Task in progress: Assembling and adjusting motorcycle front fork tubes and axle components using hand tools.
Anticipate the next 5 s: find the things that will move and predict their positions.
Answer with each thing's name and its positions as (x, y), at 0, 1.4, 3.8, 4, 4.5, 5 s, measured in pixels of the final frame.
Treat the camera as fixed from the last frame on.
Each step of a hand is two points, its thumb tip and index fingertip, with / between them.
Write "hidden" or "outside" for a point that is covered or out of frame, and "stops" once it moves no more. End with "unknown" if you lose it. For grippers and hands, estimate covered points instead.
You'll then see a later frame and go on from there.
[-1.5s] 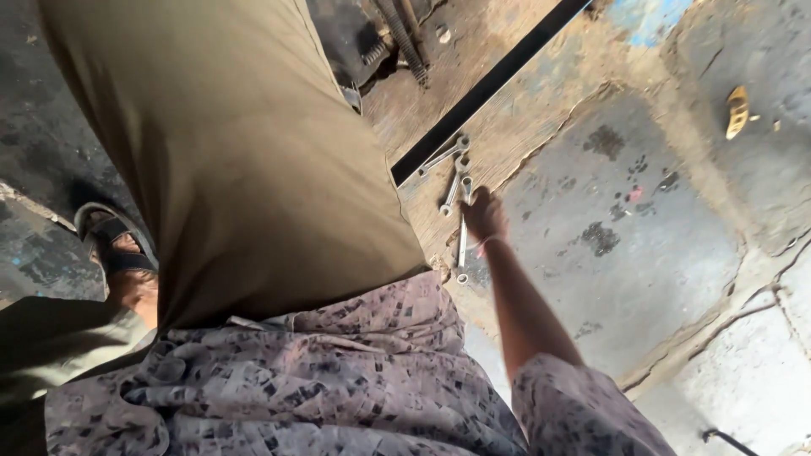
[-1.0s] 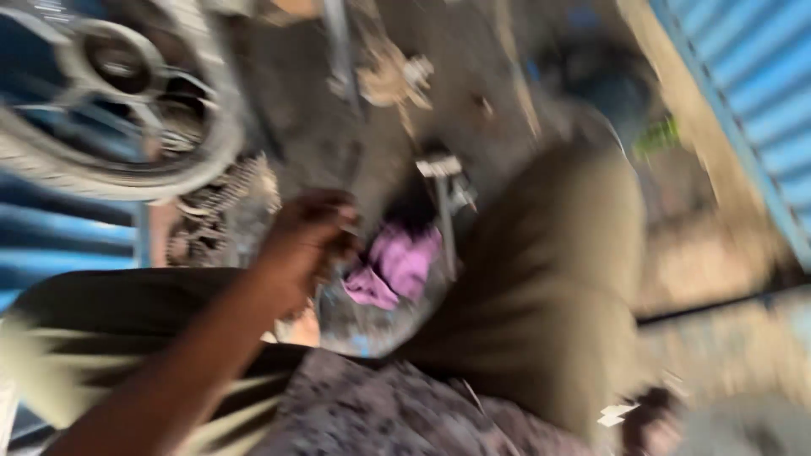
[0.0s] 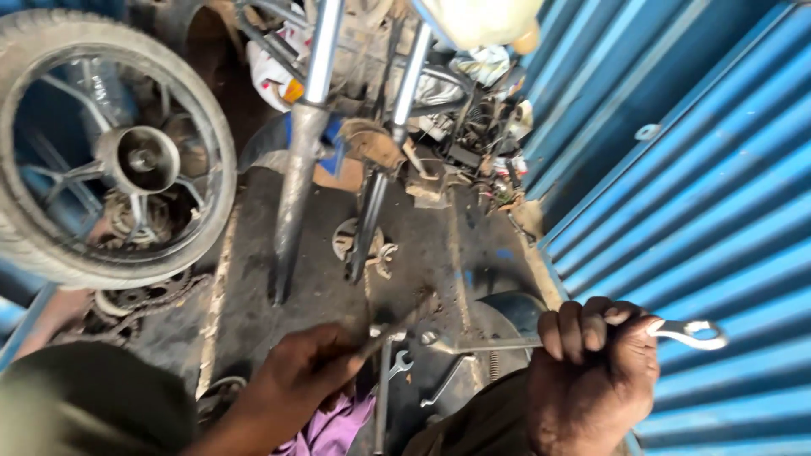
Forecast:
long steel axle bolt: (387, 334) (285, 300) (342, 382) (340, 372) (343, 362) (359, 355)
long double ring spanner: (570, 339) (420, 325) (365, 301) (331, 283) (298, 287) (304, 297)
open-ended spanner: hidden hidden hidden (573, 434) outside outside
left hand: (356, 367)/(356, 366) (288, 319)/(293, 299) (358, 319)/(342, 276) (345, 303)/(316, 256) (333, 297)/(303, 270) (351, 304)/(308, 277)
right hand: (653, 329)/(607, 336) (457, 388)/(453, 342) unknown

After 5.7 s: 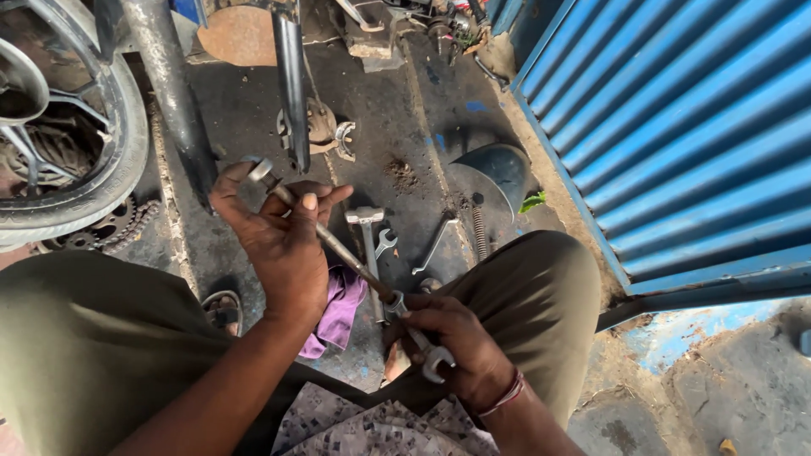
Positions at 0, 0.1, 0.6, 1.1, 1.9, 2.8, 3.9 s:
long steel axle bolt: (329, 241) (328, 238) (346, 237) (321, 217) (288, 203) (310, 218) (399, 223)
long double ring spanner: (256, 186) (255, 187) (255, 195) (204, 191) (149, 187) (175, 217) (275, 227)
open-ended spanner: (418, 337) (419, 338) (425, 327) (421, 298) (417, 274) (419, 265) (497, 247)
left hand: (311, 190)/(255, 168) (311, 189)/(255, 167) (314, 195)/(255, 176) (279, 178)/(198, 165) (242, 169)/(150, 172) (270, 196)/(173, 191) (288, 231)/(265, 211)
right hand: (407, 315)/(387, 304) (405, 316)/(383, 301) (417, 308)/(396, 294) (417, 292)/(414, 251) (414, 286)/(406, 260) (419, 267)/(413, 236) (513, 231)/(492, 224)

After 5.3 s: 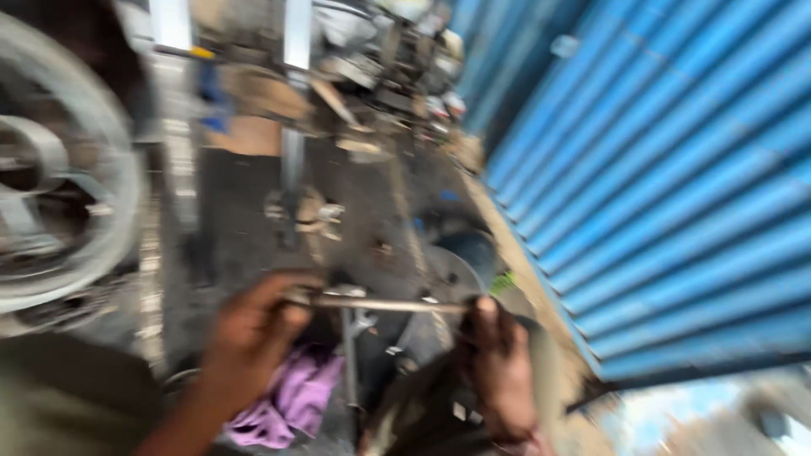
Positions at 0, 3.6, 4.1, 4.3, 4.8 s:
long steel axle bolt: (387, 304) hidden hidden hidden (289, 272)
small open-ended spanner: hidden outside (526, 424) (559, 316) (443, 256)
right hand: (487, 304)/(468, 322) outside (520, 420)/(522, 418) (556, 325)/(548, 324) (449, 262)/(438, 241)

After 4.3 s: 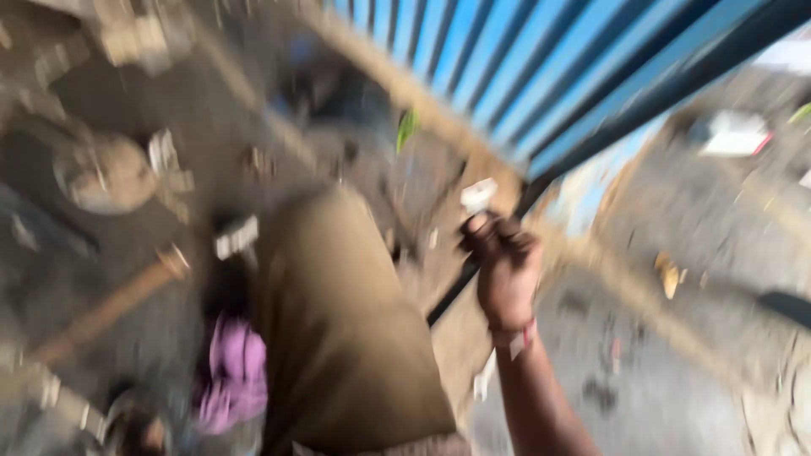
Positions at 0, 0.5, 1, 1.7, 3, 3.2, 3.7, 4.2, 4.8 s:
long steel axle bolt: hidden (130, 322) (73, 385) (127, 366) (106, 384) (97, 398) (108, 397) (108, 363) (143, 322)
small open-ended spanner: (479, 213) (209, 281) (148, 318) (180, 312) (196, 326) (203, 322) (220, 303) (253, 269) (280, 262)
right hand: (480, 225)/(470, 227) (224, 284)/(199, 255) (168, 326)/(156, 263) (187, 313)/(174, 250) (199, 319)/(190, 288) (200, 315)/(182, 277) (209, 300)/(191, 281) (243, 249)/(229, 258) (277, 232)/(256, 246)

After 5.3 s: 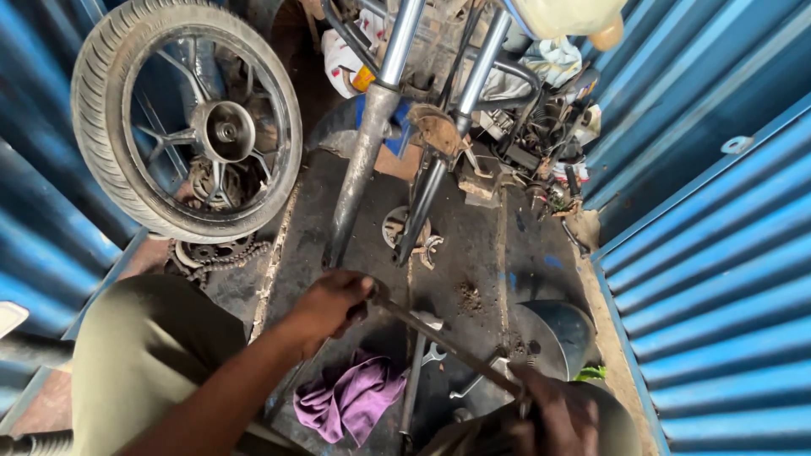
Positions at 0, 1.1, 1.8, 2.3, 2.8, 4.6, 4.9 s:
long steel axle bolt: (444, 342) (435, 240) (460, 241) (481, 242) (380, 301) (370, 326) (406, 313)
long double ring spanner: (294, 374) (321, 317) (343, 307) (361, 299) (279, 272) hidden hidden
small open-ended spanner: (522, 399) (501, 267) (515, 268) (526, 269) hidden hidden hidden
left hand: (371, 281)/(381, 294) (362, 230)/(372, 233) (398, 285)/(394, 281) (383, 240)/(390, 244) (362, 261)/(363, 265) (331, 264)/(325, 276) (392, 284)/(389, 278)
right hand: (524, 401)/(534, 365) (507, 272)/(500, 269) (475, 304)/(481, 310) (541, 269)/(527, 263) (437, 360)/(442, 348) (446, 369)/(451, 376) (454, 355)/(469, 343)

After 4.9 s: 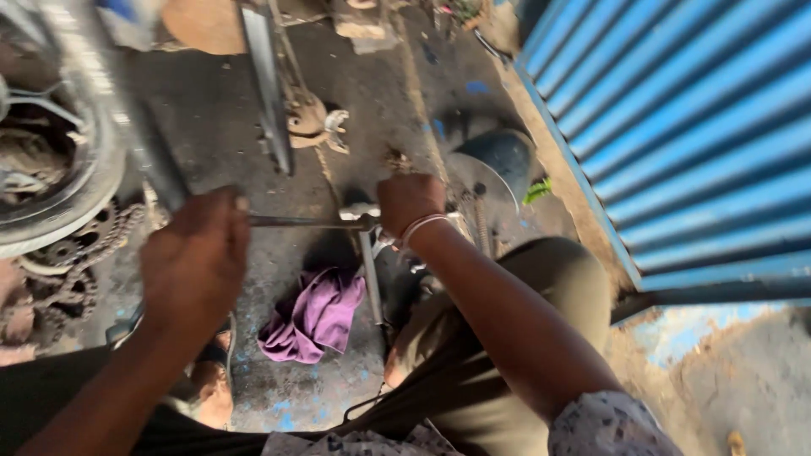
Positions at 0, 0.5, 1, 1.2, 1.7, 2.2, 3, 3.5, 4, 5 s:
long steel axle bolt: (298, 223) (263, 155) (261, 236) (268, 209) (255, 176) (237, 188) (236, 187) (215, 187) (290, 144) (356, 184)
long double ring spanner: hidden (158, 295) (107, 372) (147, 347) (137, 345) (94, 260) (70, 251) (121, 311) (97, 298) hidden
small open-ended spanner: hidden hidden hidden (369, 195) (373, 158) (342, 170) (351, 170) (359, 168) (406, 133) hidden
left hand: (239, 207)/(235, 199) (94, 166)/(129, 196) (155, 233)/(167, 249) (161, 230)/(178, 241) (109, 227)/(135, 227) (153, 248)/(128, 245) (147, 232)/(106, 208) (47, 198)/(69, 195) (87, 213)/(105, 196) (286, 260)/(268, 277)
right hand: (384, 235)/(396, 214) (397, 133)/(388, 176) (363, 221)/(379, 216) (369, 189)/(381, 197) (372, 160)/(364, 179) (347, 181)/(337, 169) (355, 143)/(339, 156) (332, 162)/(330, 164) (385, 123)/(385, 130) (422, 122)/(421, 128)

